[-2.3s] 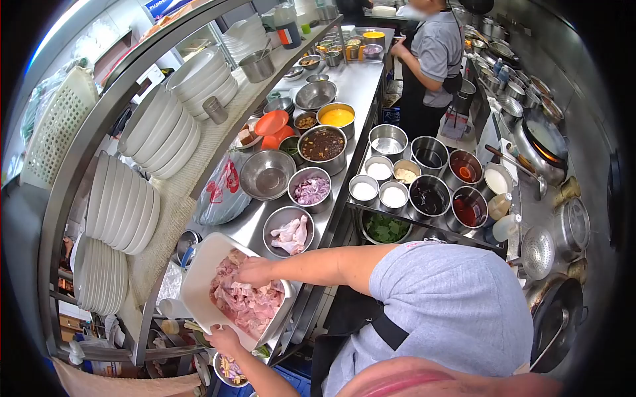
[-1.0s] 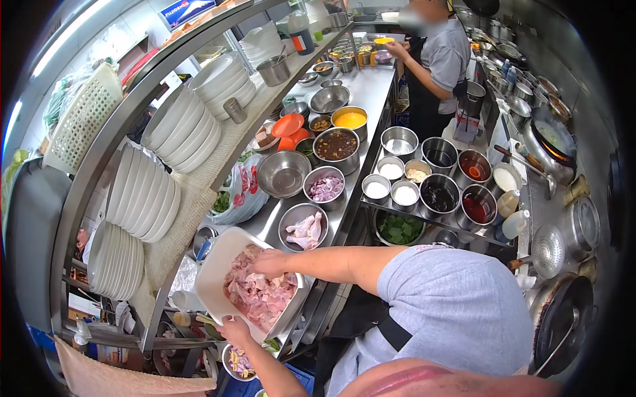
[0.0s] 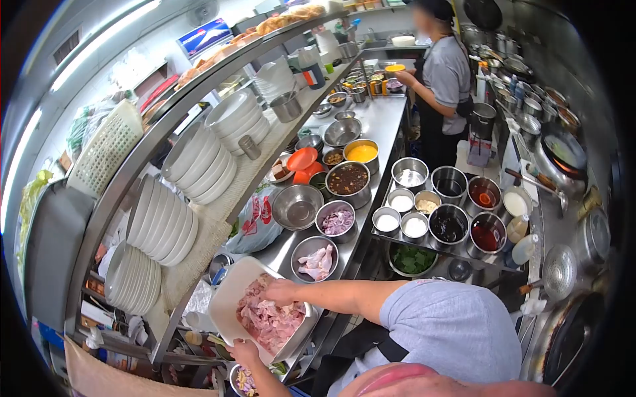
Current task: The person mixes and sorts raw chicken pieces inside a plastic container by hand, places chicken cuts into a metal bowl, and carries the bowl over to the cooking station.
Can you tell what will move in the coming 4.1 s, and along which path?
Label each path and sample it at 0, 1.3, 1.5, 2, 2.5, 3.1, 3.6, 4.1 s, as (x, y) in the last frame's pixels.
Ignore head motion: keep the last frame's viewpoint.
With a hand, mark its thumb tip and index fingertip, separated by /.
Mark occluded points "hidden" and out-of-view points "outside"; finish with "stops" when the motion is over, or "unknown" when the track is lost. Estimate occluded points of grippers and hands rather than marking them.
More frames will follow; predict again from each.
left hand: (245, 343)/(240, 342) (243, 342)/(238, 341) (240, 340)/(233, 338) (254, 388)/(244, 369) (234, 353)/(224, 348) (244, 353)/(237, 357) (246, 353)/(237, 355) (247, 359)/(244, 359)
right hand: (277, 301)/(267, 298) (276, 300)/(268, 298) (277, 300)/(269, 298) (275, 308)/(265, 301) (272, 313)/(262, 306) (279, 317)/(272, 310) (277, 316)/(272, 309) (273, 294)/(263, 282)

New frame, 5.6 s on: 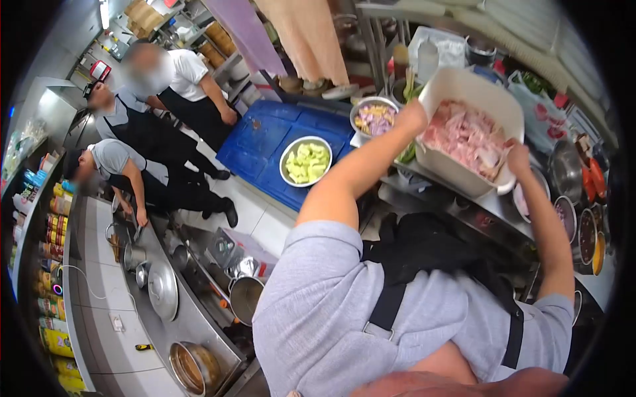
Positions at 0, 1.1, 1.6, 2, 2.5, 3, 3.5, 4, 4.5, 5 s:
white plastic tub of raw chicken: (470, 132) (470, 131) (470, 131) (471, 134) (474, 143) (492, 166) (473, 152) (498, 177) (496, 172) (479, 163)
metal bowl of chopped green vegetables: (306, 161) (306, 161) (306, 161) (306, 161) (306, 161) (306, 161) (308, 162) (309, 166) (288, 144) (287, 134)
left hand: (419, 114)/(413, 108) (421, 119)/(412, 106) (419, 113)/(413, 106) (424, 119)/(416, 107) (413, 124)/(408, 111) (286, 200)/(285, 200) (299, 176)/(304, 180) (300, 182)/(297, 180) (286, 167)/(286, 165) (317, 204)/(322, 198)
right hand: (512, 151)/(507, 145) (516, 157)/(509, 149) (515, 157)/(511, 143) (517, 162)/(530, 146) (516, 169)/(526, 159) (513, 188)/(527, 188) (492, 178)/(511, 184) (507, 207)/(526, 209) (505, 201)/(518, 206) (500, 202)/(512, 197)

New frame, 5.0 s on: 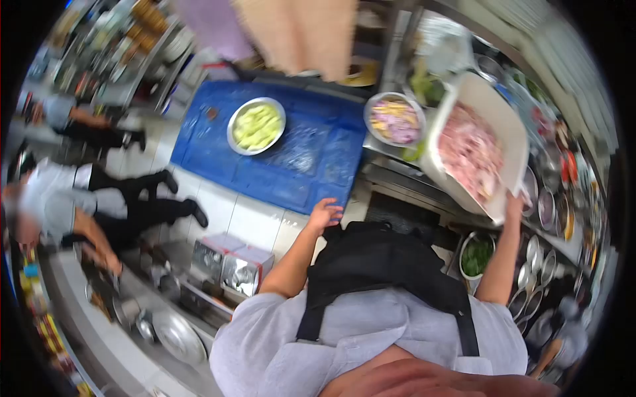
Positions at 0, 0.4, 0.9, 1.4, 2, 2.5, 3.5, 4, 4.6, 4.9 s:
white plastic tub of raw chicken: (476, 147) (481, 152) (490, 160) (486, 156) (485, 159) (484, 152) (487, 147) (485, 145) (478, 144) (479, 142)
left hand: (334, 208)/(335, 199) (440, 135)/(436, 126) (444, 138)/(441, 124) (441, 140)/(436, 129) (442, 136)/(437, 127) (449, 114)/(442, 103) (447, 108)/(437, 95) (447, 110)/(435, 96) (451, 111)/(439, 95) (453, 111)/(441, 94)
right hand: (507, 190)/(514, 184) (506, 194)/(509, 191) (509, 201)/(511, 197) (500, 207)/(504, 204) (505, 204)/(508, 199) (517, 181)/(520, 174) (519, 168)/(520, 163) (518, 168)/(519, 162) (530, 159)/(535, 153) (492, 116)/(493, 122)

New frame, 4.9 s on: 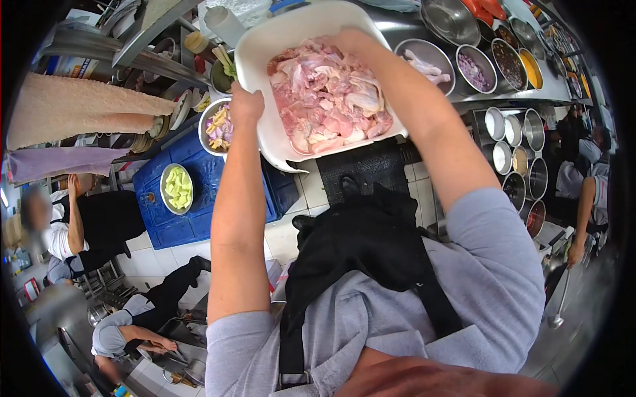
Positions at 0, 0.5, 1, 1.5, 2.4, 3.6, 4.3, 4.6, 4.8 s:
white plastic tub of raw chicken: (320, 85) (319, 84) (323, 84) (325, 85) (306, 81) (322, 86) stops
right hand: (317, 43)/(332, 40) (297, 77)/(299, 60) (315, 147)/(306, 133) (335, 137)/(322, 125) (369, 113)/(368, 89) (325, 59)/(308, 68) (346, 49)/(343, 48) (348, 73)/(348, 64) (347, 83)/(352, 69)

